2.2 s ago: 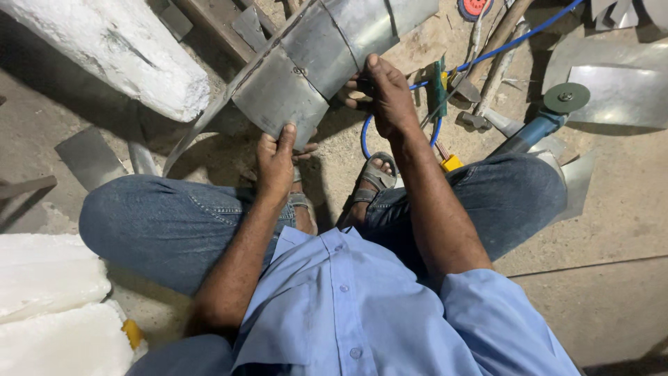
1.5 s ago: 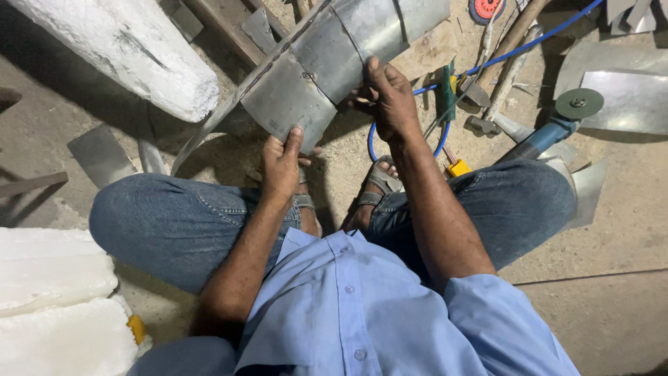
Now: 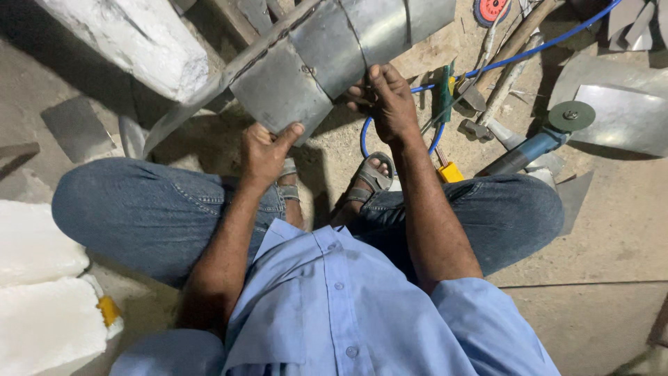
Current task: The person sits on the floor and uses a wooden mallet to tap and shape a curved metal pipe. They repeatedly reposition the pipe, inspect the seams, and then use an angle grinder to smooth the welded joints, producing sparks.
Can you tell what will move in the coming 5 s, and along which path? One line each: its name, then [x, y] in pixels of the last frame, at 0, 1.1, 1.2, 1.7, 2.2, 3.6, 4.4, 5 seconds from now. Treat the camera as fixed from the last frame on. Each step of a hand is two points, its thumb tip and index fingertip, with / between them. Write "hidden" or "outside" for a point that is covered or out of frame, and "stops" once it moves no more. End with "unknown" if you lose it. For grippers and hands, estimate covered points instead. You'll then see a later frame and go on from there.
curved segmented sheet-metal piece: [329, 50] [317, 73] [322, 78] [315, 58] [336, 46] [329, 50] [326, 55] [305, 63]
small steel hammer with pale handle: [497, 96] [497, 96] [497, 96] [497, 96] [497, 96] [436, 44] [417, 73] [447, 225]
left hand: [302, 125]/[298, 130] [281, 137]/[276, 136] [287, 133]/[283, 135] [282, 129]/[282, 135] [286, 134]/[289, 151] [306, 121]/[306, 126] [307, 125]/[307, 130] [278, 130]/[270, 125]
right hand: [373, 62]/[366, 72] [501, 203]/[505, 198] [476, 228]/[482, 227] [462, 234]/[471, 234] [505, 105]/[491, 89] [444, 98]/[453, 75] [434, 104]/[446, 85] [453, 245]/[466, 233]

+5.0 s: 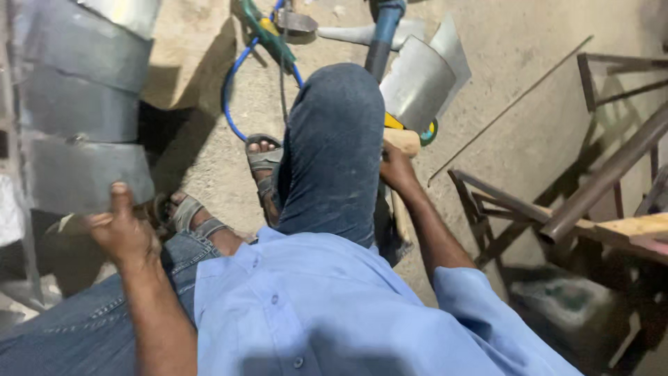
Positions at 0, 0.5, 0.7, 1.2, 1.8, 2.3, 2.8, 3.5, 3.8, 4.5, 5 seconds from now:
curved segmented sheet-metal piece: [78, 107] [73, 95] [81, 94] [91, 83] [91, 83] [91, 83] [91, 96] [91, 100] [91, 100] [91, 100] [100, 99]
small steel hammer with pale handle: [318, 153] [388, 190] [388, 190] hidden hidden hidden hidden hidden hidden hidden hidden
blue angle grinder: [386, 29] [386, 29] [387, 23] [375, 10] outside outside [329, 20] [306, 31] [312, 32] [294, 36] [260, 63]
left hand: [120, 183]/[113, 183] [120, 190]/[118, 179] [153, 201]/[154, 196] [209, 210]/[213, 202] [248, 203]/[238, 191] [175, 85]/[165, 74] [129, 77]/[144, 61] [334, 123]/[301, 99] [335, 126]/[307, 106] [320, 133]/[284, 113] [124, 182]/[137, 168]
right hand: [367, 156]/[372, 138] [373, 150]/[374, 142] [361, 91]/[362, 83] [333, 44]/[354, 37] [396, 2]/outside [382, 10]/outside [322, 64]/[309, 43] [327, 38]/[289, 37] [340, 18]/[291, 30] [304, 18]/[277, 37] [255, 87]/[245, 51]

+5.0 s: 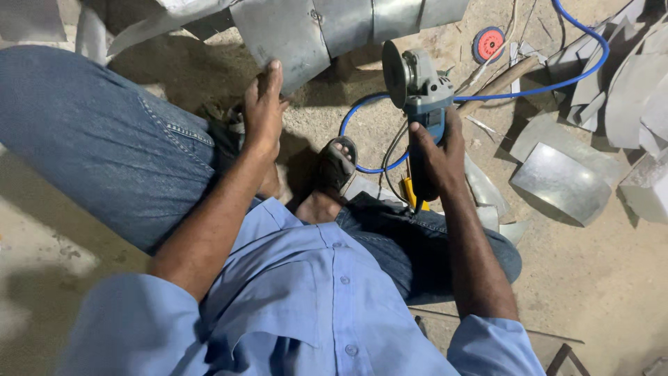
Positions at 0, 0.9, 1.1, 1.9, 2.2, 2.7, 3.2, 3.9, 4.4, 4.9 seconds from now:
curved segmented sheet-metal piece: [342, 21] [335, 36] [334, 37] [337, 37] [337, 36] [339, 34] [338, 27] stops
blue angle grinder: [426, 117] [419, 113] [419, 113] [421, 110] [421, 109] [421, 108] [419, 107] [420, 103] stops
left hand: [272, 69]/[281, 72] [276, 60]/[285, 64] [277, 60]/[286, 71] [277, 59]/[289, 64] [276, 58]/[288, 60] stops
right hand: [415, 125]/[434, 103] [407, 122]/[426, 101] [406, 122]/[427, 99] [403, 117]/[421, 96] [404, 117]/[422, 94] [403, 117]/[420, 95] [402, 116]/[419, 95] [402, 112]/[421, 89] [403, 111]/[422, 87] [405, 109]/[426, 84]

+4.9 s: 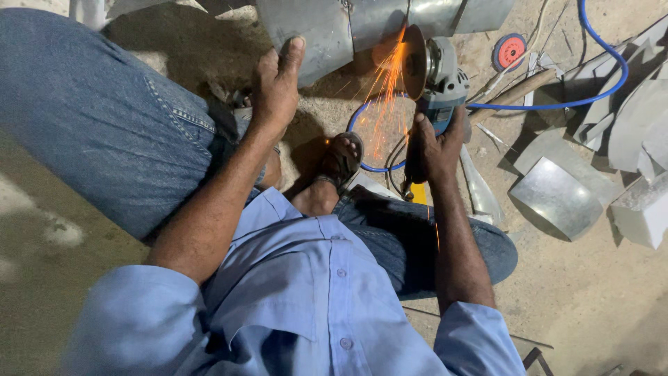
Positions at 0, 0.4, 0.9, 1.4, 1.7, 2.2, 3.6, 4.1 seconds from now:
curved segmented sheet-metal piece: [371, 23] [371, 23] [372, 17] [375, 14] stops

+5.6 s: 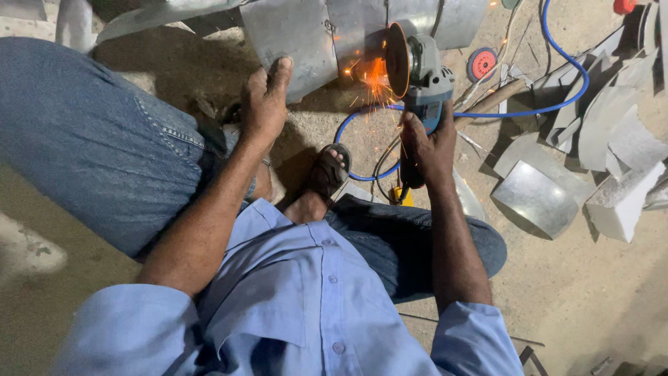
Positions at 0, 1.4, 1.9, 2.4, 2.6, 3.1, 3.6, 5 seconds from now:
curved segmented sheet-metal piece: [357, 31] [358, 19] [358, 19] [356, 22] [356, 24] [359, 17] stops
blue angle grinder: [424, 109] [435, 98] [437, 95] [436, 93] [435, 94] [443, 89] [447, 85] [448, 61]
right hand: [409, 114]/[425, 95] [418, 107]/[432, 88] [421, 104]/[434, 87] [420, 101]/[432, 85] [419, 102]/[433, 86] [425, 101]/[442, 78] [430, 96]/[447, 77] [431, 70]/[451, 52]

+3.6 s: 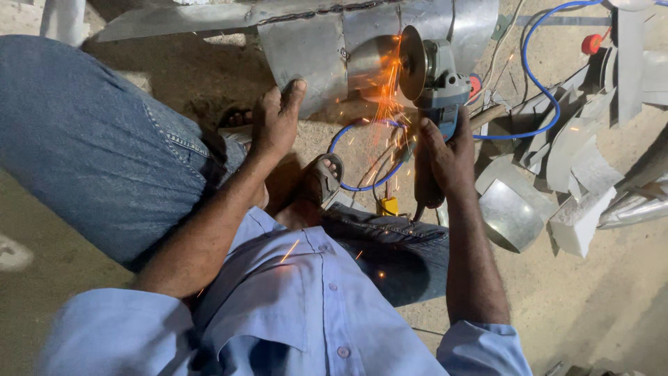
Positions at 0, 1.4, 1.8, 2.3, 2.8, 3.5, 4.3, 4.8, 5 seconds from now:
curved segmented sheet-metal piece: [367, 44] [367, 46] [367, 49] [367, 48] [356, 49] [345, 40] [354, 38] [350, 47] [337, 56]
blue angle grinder: [441, 113] [446, 93] [440, 109] [446, 98] [473, 185] [457, 205] [531, 241] [506, 183] [535, 194]
left hand: [301, 83]/[301, 92] [303, 89]/[305, 97] [305, 95]/[303, 105] [306, 99]/[305, 102] [292, 77]/[296, 85] [283, 69]/[279, 74] [288, 71]/[287, 83] [281, 82]/[287, 96] [269, 85]/[273, 97]
right hand: [426, 122]/[441, 105] [430, 101]/[448, 85] [425, 113]/[444, 97] [428, 105]/[447, 86] [489, 184]/[459, 176] [481, 222]/[448, 196] [559, 226]/[545, 211] [517, 184]/[501, 179] [568, 200]/[545, 186]

